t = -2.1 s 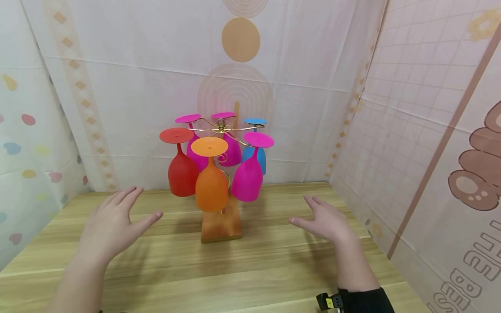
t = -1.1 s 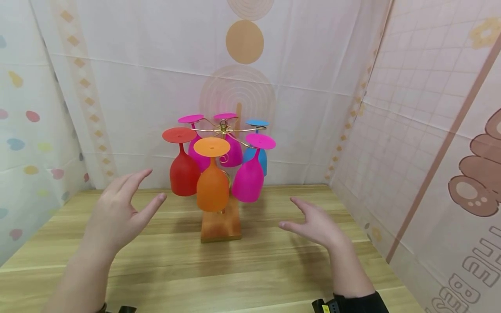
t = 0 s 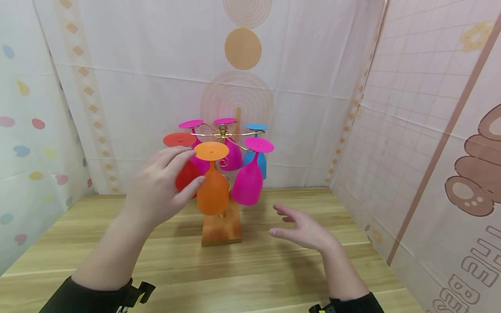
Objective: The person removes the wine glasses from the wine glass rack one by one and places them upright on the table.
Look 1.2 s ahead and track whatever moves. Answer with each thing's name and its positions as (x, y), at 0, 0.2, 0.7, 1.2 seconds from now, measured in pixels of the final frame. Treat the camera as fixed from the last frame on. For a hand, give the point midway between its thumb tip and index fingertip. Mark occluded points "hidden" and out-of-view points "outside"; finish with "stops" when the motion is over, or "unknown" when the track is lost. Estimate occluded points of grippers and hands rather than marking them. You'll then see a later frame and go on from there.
left hand: (188, 166) (194, 166) (205, 165) (209, 161)
right hand: (260, 217) (258, 218) (254, 218) (246, 219)

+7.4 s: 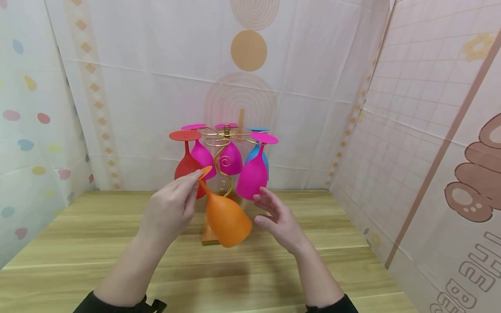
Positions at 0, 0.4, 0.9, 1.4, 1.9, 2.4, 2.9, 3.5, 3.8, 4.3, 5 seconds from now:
orange plastic wine glass: (223, 214) (224, 215) (224, 214) (224, 212) (224, 211) (225, 213) (228, 213) (238, 209) (250, 206) (268, 203) (308, 193)
left hand: (191, 180) (182, 187) (178, 193) (175, 196) (177, 201) (183, 210) (186, 213) (191, 211) (195, 212) (197, 216) (195, 218)
right hand: (246, 202) (243, 200) (240, 200) (237, 202) (233, 206) (229, 210) (229, 210) (242, 204) (252, 199) (268, 193) (303, 182)

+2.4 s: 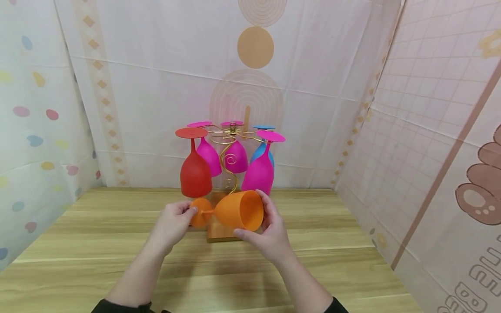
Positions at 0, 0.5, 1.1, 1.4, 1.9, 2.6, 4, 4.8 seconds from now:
orange plastic wine glass: (231, 211) (233, 211) (244, 207) (256, 204) (274, 201) (314, 192) (321, 190) (314, 196)
left hand: (189, 207) (192, 211) (197, 209) (200, 209) (202, 214) (200, 216) stops
right hand: (234, 208) (235, 208) (247, 203) (257, 198) (274, 192) (309, 181) (315, 175) (309, 180)

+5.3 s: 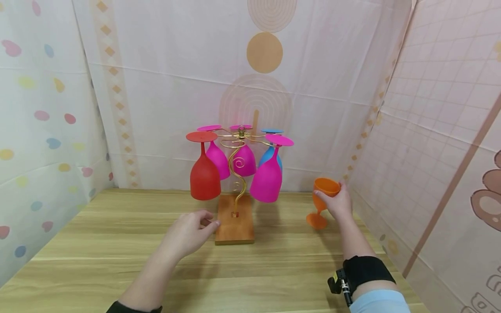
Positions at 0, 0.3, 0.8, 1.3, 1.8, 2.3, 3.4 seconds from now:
right hand: (317, 184) (318, 179) (320, 168) (318, 163) (305, 159) (294, 151) (272, 145)

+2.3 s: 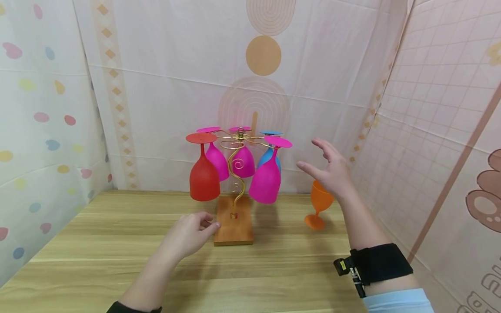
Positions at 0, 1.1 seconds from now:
right hand: (293, 152) (271, 146)

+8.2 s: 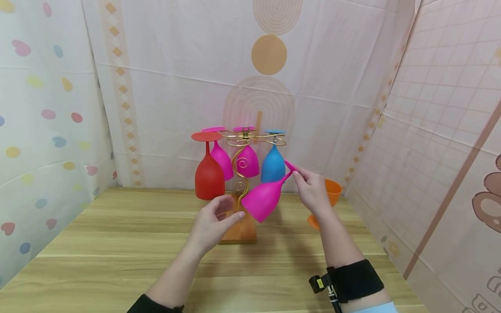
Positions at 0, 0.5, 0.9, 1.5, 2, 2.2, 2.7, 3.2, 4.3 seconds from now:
pink plastic wine glass: (267, 196) (265, 201) (262, 203) (255, 204) (253, 200) (250, 200) (247, 202) (242, 203) (231, 199)
left hand: (228, 205) (225, 201) (222, 197) (221, 196) (222, 198) (223, 198) (222, 197) (220, 197) (212, 191)
right hand: (280, 169) (279, 176) (279, 180) (275, 186) (272, 192) (269, 194) (264, 198) (259, 202) (256, 201)

